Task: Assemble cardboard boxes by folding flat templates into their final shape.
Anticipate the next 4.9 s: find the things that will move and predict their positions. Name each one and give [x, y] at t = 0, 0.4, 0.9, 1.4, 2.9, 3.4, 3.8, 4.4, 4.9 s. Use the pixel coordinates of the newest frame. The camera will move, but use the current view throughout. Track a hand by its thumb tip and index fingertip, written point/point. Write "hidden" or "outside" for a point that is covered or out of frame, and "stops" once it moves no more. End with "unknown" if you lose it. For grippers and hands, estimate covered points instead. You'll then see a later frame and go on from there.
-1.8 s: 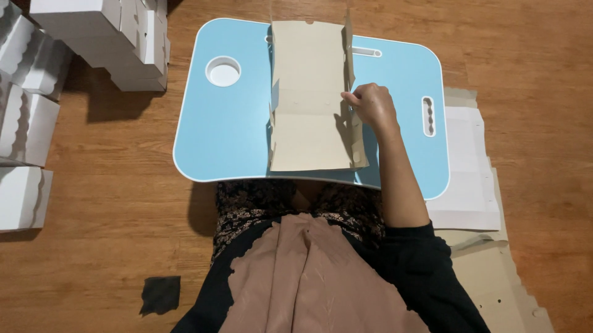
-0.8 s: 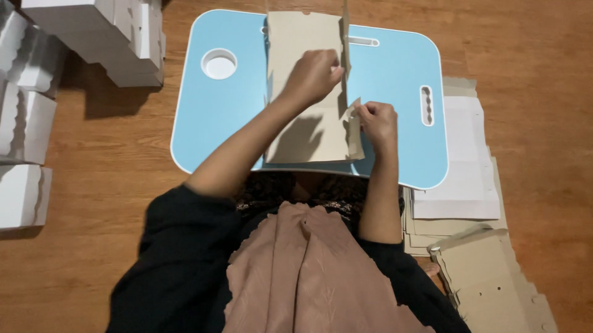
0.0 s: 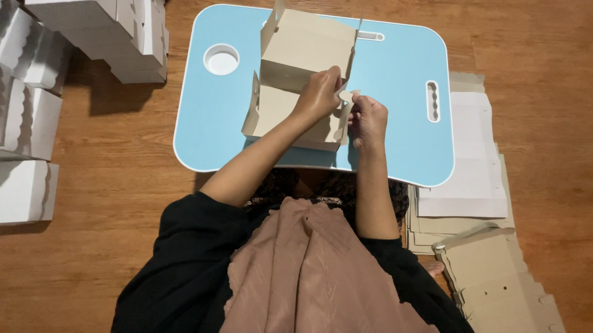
white and tan folding cardboard box: [302, 81] [300, 83] [299, 84] [298, 81] [327, 89] stops
left hand: [331, 93]/[337, 90] [334, 102]/[337, 92] [337, 105]/[340, 99] [342, 108]/[343, 98] [281, 139]/[271, 119] [285, 134]/[267, 105] [293, 137]/[277, 106] [298, 137]/[280, 106] [296, 129]/[283, 112]
right hand: [353, 97]/[353, 104] [347, 101]/[348, 106] [347, 100]/[347, 105] [347, 96]/[345, 93] [294, 152]/[294, 139] [312, 142]/[310, 122] [311, 141]/[310, 127] [311, 142]/[311, 133] [307, 146]/[305, 138]

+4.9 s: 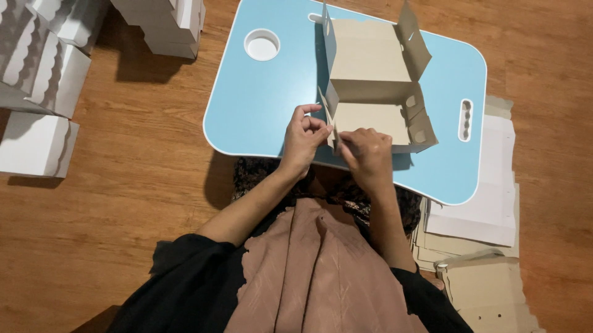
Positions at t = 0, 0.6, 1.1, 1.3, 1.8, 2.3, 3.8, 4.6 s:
white and tan folding cardboard box: [373, 90] [375, 87] [380, 88] [382, 90] [378, 82] [371, 79] [369, 80] [365, 77]
left hand: [331, 127]/[320, 108] [327, 85]/[317, 98] [329, 93]/[329, 99] [332, 89]/[332, 97] [328, 85]/[328, 91] [322, 84]/[319, 91] [324, 92]/[320, 95] [334, 100]/[322, 104]
right hand: [339, 146]/[338, 137] [351, 88]/[352, 89] [347, 93]/[346, 87] [350, 100]/[350, 86] [344, 95]/[344, 78] [337, 93]/[336, 74] [340, 89]/[336, 83] [336, 97]/[335, 98]

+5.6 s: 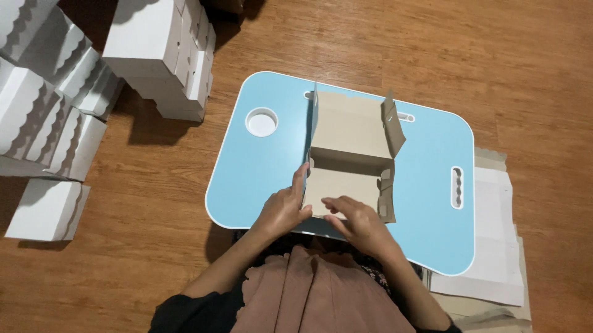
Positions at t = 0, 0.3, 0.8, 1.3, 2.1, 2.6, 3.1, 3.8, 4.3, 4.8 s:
white and tan folding cardboard box: [351, 157] [355, 155] [348, 156] [352, 144] [350, 155] [339, 148] [336, 144] [327, 146] [316, 151] [348, 157]
left hand: [309, 208]/[306, 163] [300, 195]/[312, 157] [295, 141]/[284, 115] [325, 123]/[321, 108] [361, 154]/[364, 138] [355, 145]/[360, 140] [367, 155]/[364, 150] [366, 160]/[364, 157] [365, 165]/[367, 158] [351, 169]/[364, 147]
right hand: [326, 215]/[322, 201] [356, 207]/[351, 190] [422, 122]/[418, 122] [394, 130]/[415, 106] [372, 173]/[401, 151] [393, 156]/[394, 147] [386, 157]/[384, 150] [379, 161]/[383, 158] [373, 165]/[378, 159] [385, 164]/[404, 164]

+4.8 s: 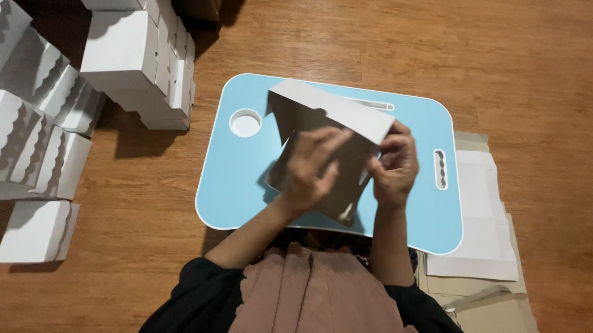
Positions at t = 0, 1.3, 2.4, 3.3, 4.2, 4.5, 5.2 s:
white and tan folding cardboard box: [329, 146] [345, 157] [351, 148] [354, 153] [360, 154] [358, 157] [336, 158]
left hand: [333, 158]/[342, 134] [335, 153]/[333, 149] [333, 139]/[336, 137] [335, 145]/[337, 141] [339, 159]/[331, 144] [341, 159]/[313, 103] [289, 129]/[284, 93]
right hand: [365, 150]/[384, 148] [396, 140]/[389, 141] [348, 144]/[346, 151] [356, 157]/[349, 162] [327, 151]/[335, 144] [327, 156]/[333, 141] [402, 165]/[437, 146]

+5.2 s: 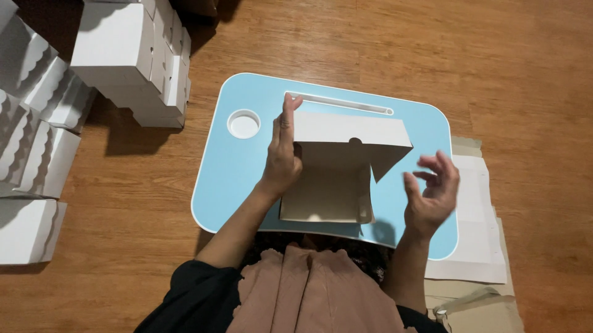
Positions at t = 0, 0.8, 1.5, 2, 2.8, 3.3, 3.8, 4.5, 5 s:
white and tan folding cardboard box: [338, 165] [324, 175] [317, 183] [316, 188] [316, 188] [315, 182] [315, 173] [216, 167] [118, 104]
left hand: [290, 133]/[288, 97] [274, 163]/[283, 137] [268, 167]/[282, 147] [258, 158]/[275, 134] [312, 233]/[324, 196] [309, 227]/[324, 191] [310, 206]/[306, 174] [189, 189]/[161, 173] [94, 133]/[85, 134]
right hand: [403, 172]/[437, 154] [372, 172]/[366, 162] [364, 178]/[357, 160] [379, 181]/[370, 158] [328, 220]/[332, 194] [333, 210]/[330, 189] [340, 191]/[342, 172] [268, 160]/[263, 143] [232, 144]/[220, 135]

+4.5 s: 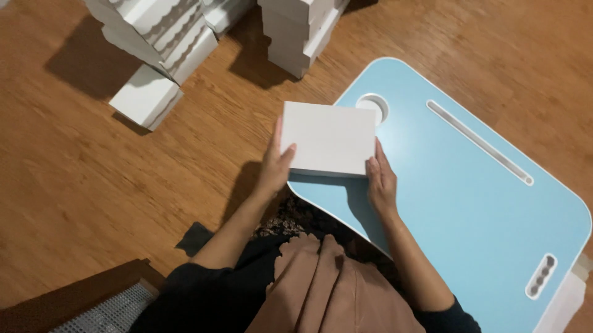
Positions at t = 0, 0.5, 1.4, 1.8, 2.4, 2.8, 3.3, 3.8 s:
white and tan folding cardboard box: [328, 140] [276, 36] outside outside outside outside hidden hidden
left hand: [295, 146]/[279, 119] [245, 52]/[234, 49] outside outside outside [332, 48]/[324, 15] [359, 140]/[369, 116] [382, 147]/[394, 123]
right hand: [375, 160]/[379, 141] [353, 128]/[346, 112] [349, 134]/[343, 121] [349, 133]/[343, 121] [348, 131]/[343, 119] [342, 134]/[344, 123] [429, 170]/[438, 152] [519, 309]/[523, 309]

